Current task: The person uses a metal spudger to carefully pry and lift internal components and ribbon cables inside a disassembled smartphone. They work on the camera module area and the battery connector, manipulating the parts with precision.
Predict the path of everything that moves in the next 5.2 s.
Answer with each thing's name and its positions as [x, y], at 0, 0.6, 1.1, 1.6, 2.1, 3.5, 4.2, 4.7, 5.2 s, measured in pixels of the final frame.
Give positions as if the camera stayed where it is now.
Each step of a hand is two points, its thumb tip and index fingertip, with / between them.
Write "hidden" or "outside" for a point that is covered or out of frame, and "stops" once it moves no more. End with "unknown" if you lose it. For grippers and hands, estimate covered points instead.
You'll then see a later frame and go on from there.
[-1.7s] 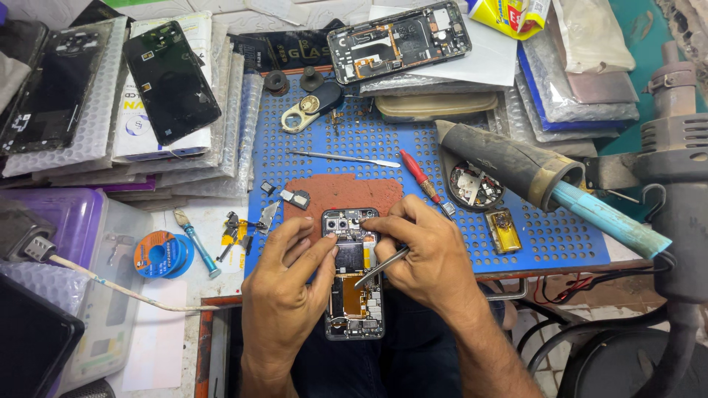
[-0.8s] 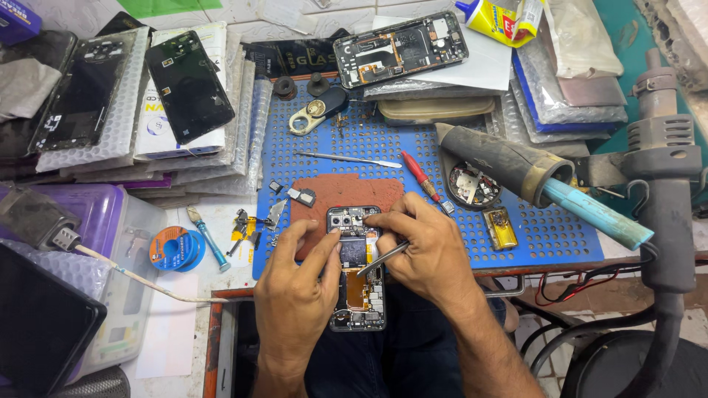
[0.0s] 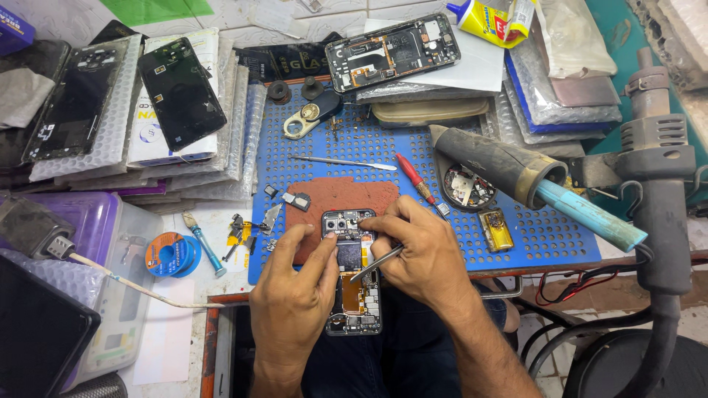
metal tweezers-like spudger: [376, 263] [378, 261] [379, 263] [378, 264] [378, 265] [377, 265] [375, 265] [378, 271] [389, 289]
left hand: [334, 254]/[330, 237] [332, 259]/[321, 227] [333, 256]/[328, 236] [331, 259]/[328, 237] [336, 262]/[335, 238] [337, 255]/[336, 233] [338, 260]/[339, 239] [331, 259]/[319, 228] [325, 261]/[314, 238]
right hand: [379, 237]/[365, 222] [379, 236]/[364, 223] [380, 236]/[363, 224] [379, 238]/[363, 226] [380, 239]/[363, 226] [381, 237]/[367, 222] [379, 237]/[366, 224] [377, 240]/[362, 227] [373, 255]/[358, 242]

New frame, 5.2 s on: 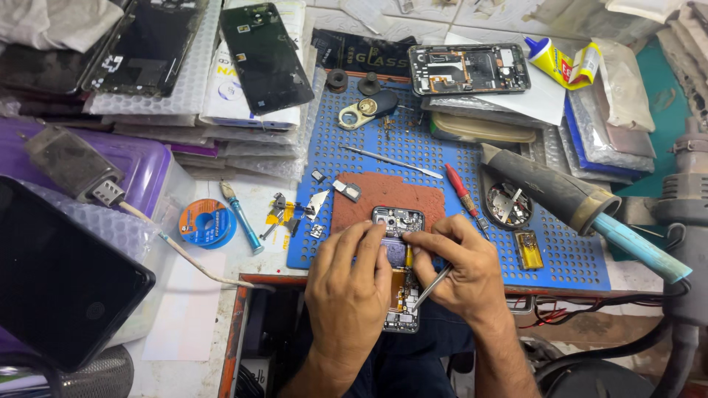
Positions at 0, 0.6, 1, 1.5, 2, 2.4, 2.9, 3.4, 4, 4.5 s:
opened smartphone with orange ribbon cable: [397, 269] [389, 270] [386, 273] [387, 273] [385, 272] [384, 270] [384, 271] [388, 270] [385, 272] [378, 279]
metal tweezers-like spudger: [433, 285] [426, 296] [422, 293] [413, 293] [420, 290] [427, 287] [424, 290] [417, 289] [408, 286] [499, 295]
left hand: [380, 247]/[379, 222] [374, 248]/[362, 218] [370, 250]/[356, 221] [369, 250]/[355, 221] [367, 250]/[354, 223] [364, 251]/[348, 220] [365, 249]/[348, 220] [365, 247]/[352, 220] [367, 253]/[353, 222] [367, 255]/[355, 224]
right hand: [419, 250]/[409, 234] [418, 251]/[407, 233] [414, 254]/[397, 235] [412, 253]/[397, 236] [415, 253]/[397, 232] [414, 250]/[400, 233] [412, 253]/[397, 235] [414, 250]/[398, 235] [423, 265]/[394, 241] [462, 285]/[465, 271]

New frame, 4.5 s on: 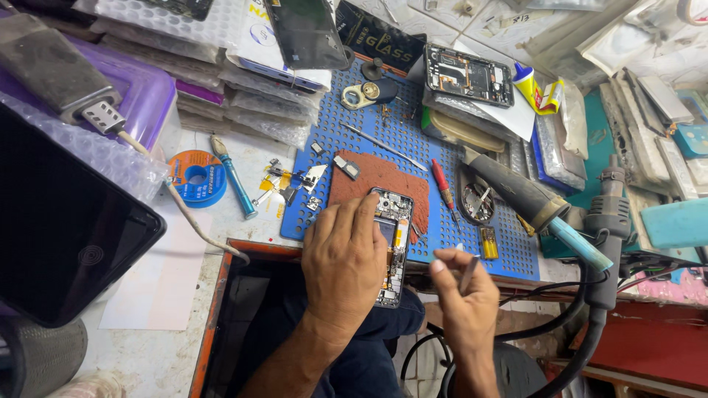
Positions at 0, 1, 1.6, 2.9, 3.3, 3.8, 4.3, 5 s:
opened smartphone with orange ribbon cable: [386, 248] [391, 262] [407, 266] [407, 256] [408, 258] [417, 265] [422, 268] [413, 268]
metal tweezers-like spudger: [468, 274] [452, 257] [463, 275] [465, 262] [476, 274] [478, 268] [474, 263] [465, 255]
left hand: [376, 225]/[374, 194] [403, 263]/[388, 216] [417, 272]/[403, 218] [417, 258]/[412, 215] [424, 274]/[409, 215] [430, 277]/[420, 219] [427, 275]/[422, 222] [419, 266]/[416, 225]
right hand: [438, 264]/[440, 252] [423, 271]/[416, 252] [426, 281]/[429, 259] [429, 275]/[425, 258] [436, 282]/[430, 261] [438, 277]/[439, 258] [436, 274]/[438, 258] [446, 274]/[433, 259]

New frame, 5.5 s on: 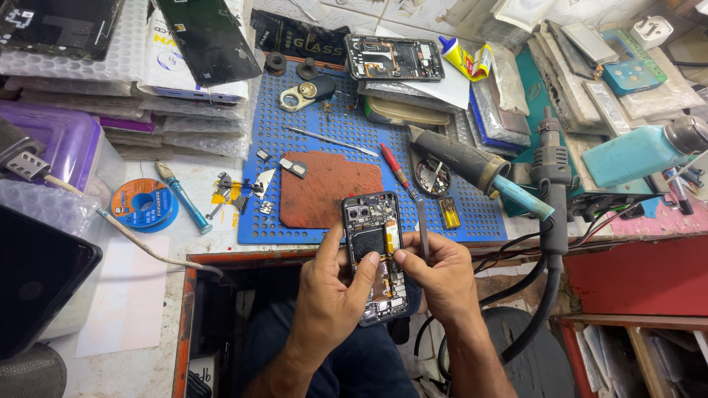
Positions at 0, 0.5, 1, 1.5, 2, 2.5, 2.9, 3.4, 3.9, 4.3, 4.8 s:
opened smartphone with orange ribbon cable: [375, 258] [375, 257] [372, 256] [374, 255] [372, 274] [370, 282] [370, 281] [368, 282] [369, 281] stops
metal tweezers-like spudger: [424, 232] [419, 229] [414, 224] [415, 226] [447, 232] [418, 289] [410, 278] [405, 276] [404, 285] [406, 296] [417, 299]
left hand: [375, 255]/[364, 216] [374, 254]/[362, 215] [370, 253]/[359, 213] [373, 254]/[359, 213] [365, 257]/[353, 208] [367, 263]/[380, 223] [368, 263]/[385, 227] [368, 263]/[389, 230] [369, 264]/[390, 231] [372, 266]/[393, 231] [372, 262]/[378, 221]
right hand: [399, 254]/[394, 242] [393, 250]/[391, 238] [397, 250]/[389, 239] [391, 251]/[391, 240] [423, 253]/[425, 230] [405, 290]/[394, 274] [401, 289]/[394, 272] [405, 291]/[393, 273] [401, 294]/[390, 272] [402, 294]/[392, 277] [408, 298]/[403, 275]

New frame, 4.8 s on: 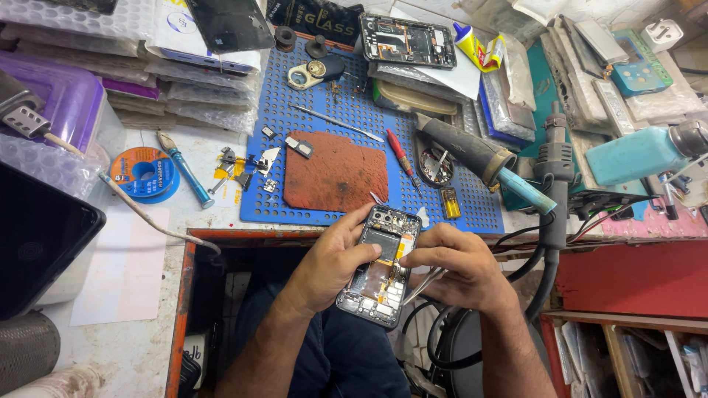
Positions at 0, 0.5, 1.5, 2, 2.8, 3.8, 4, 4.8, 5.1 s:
opened smartphone with orange ribbon cable: [378, 266] [380, 267] [381, 269] [380, 270] [382, 268] [386, 239] [385, 229] [398, 245] [392, 244]
metal tweezers-like spudger: [421, 285] [418, 287] [407, 306] [407, 315] [412, 307] [464, 255] [448, 244] [459, 275] [459, 277]
left hand: [378, 247]/[384, 206] [379, 248]/[390, 209] [381, 253]/[393, 213] [380, 252]/[391, 212] [380, 251]/[388, 211] [382, 234]/[350, 174] [396, 241]/[346, 172] [417, 266]/[362, 200] [416, 263]/[356, 194]
right hand: [411, 284]/[409, 261] [417, 287]/[402, 266] [409, 283]/[399, 270] [408, 286]/[398, 274] [410, 284]/[404, 267] [430, 256]/[440, 230] [421, 258]/[415, 241] [426, 273]/[431, 255] [424, 274]/[428, 256]

